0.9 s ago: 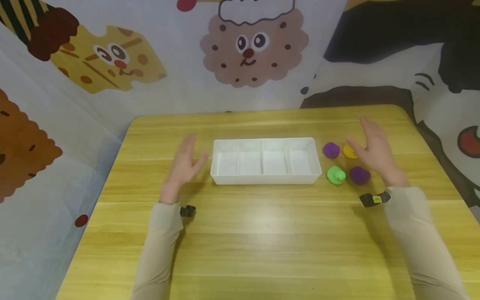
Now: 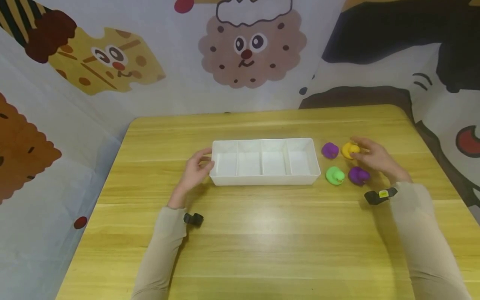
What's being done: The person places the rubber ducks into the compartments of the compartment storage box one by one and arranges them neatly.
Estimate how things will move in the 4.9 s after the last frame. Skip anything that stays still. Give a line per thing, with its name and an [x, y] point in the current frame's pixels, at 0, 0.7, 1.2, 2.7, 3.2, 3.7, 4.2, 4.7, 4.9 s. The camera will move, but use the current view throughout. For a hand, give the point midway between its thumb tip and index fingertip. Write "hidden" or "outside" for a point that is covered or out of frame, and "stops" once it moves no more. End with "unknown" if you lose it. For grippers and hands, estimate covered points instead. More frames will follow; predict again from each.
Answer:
yellow rubber duck: [350, 150] [350, 151] [351, 153] [349, 143] [337, 138] [325, 134] [312, 131] [298, 131] [292, 131]
right hand: [353, 145] [351, 148] [353, 150] [352, 142] [339, 137] [327, 132] [314, 130] [300, 130] [295, 130]

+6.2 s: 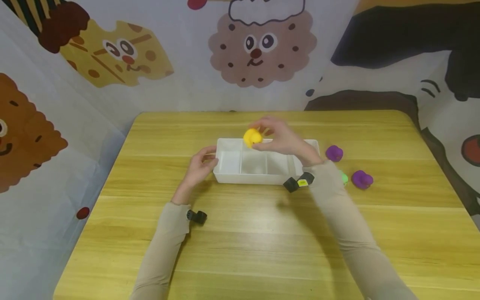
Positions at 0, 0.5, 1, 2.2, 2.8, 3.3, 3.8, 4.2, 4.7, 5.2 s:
yellow rubber duck: [253, 138] [237, 146] [231, 153] [229, 165] stops
right hand: [252, 138] [235, 145] [228, 153] [230, 164] [226, 166] [226, 165] [233, 152] [248, 147] [270, 148] [300, 147]

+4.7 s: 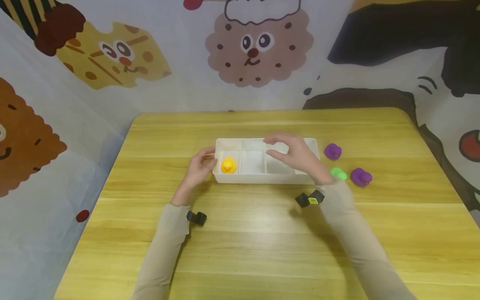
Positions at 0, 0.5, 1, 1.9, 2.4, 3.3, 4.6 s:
purple rubber duck: [361, 177] [361, 177] [361, 177] [361, 177] [360, 177] [363, 172] [369, 156]
right hand: [268, 147] [298, 146] [328, 147] [363, 169] [362, 174] [366, 169] [372, 154]

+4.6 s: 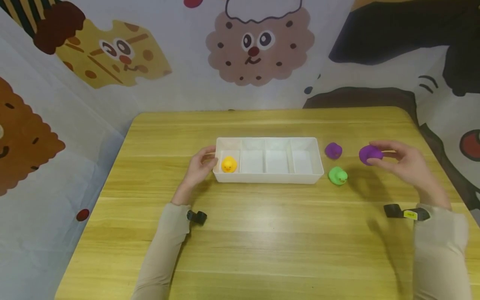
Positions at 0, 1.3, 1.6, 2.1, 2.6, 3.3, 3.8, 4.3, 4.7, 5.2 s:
purple rubber duck: [371, 155] [347, 141] [339, 138] [328, 136] [318, 134] [302, 134] [293, 133] [283, 136] [273, 137] [260, 143]
right hand: [373, 154] [349, 137] [341, 135] [330, 133] [318, 132] [302, 132] [294, 131] [283, 135] [272, 136] [260, 142]

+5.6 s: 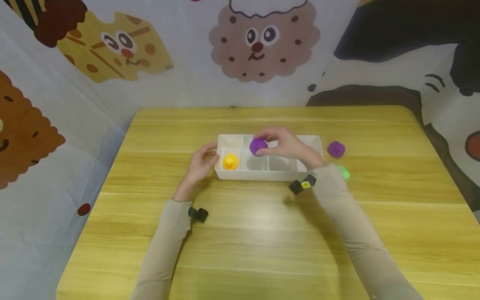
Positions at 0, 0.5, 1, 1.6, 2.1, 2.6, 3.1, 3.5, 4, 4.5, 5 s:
purple rubber duck: [259, 147] [255, 153] [253, 157] stops
right hand: [256, 146] [251, 154] [250, 162] [252, 163] [250, 159] [255, 143] [275, 132] [293, 127] [319, 127] [336, 130] [340, 135]

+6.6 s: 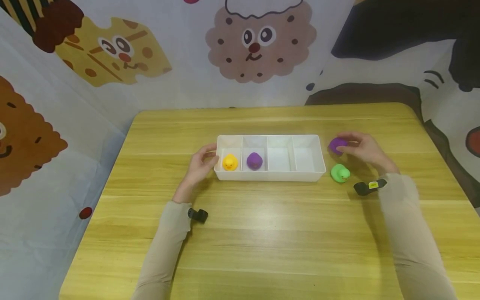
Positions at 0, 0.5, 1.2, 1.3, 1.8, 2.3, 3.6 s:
purple rubber duck: [337, 146] [341, 140] [339, 134] [338, 134] [328, 131] [312, 130] [279, 149]
right hand: [340, 141] [343, 136] [341, 131] [340, 130] [330, 128] [313, 127] [278, 150]

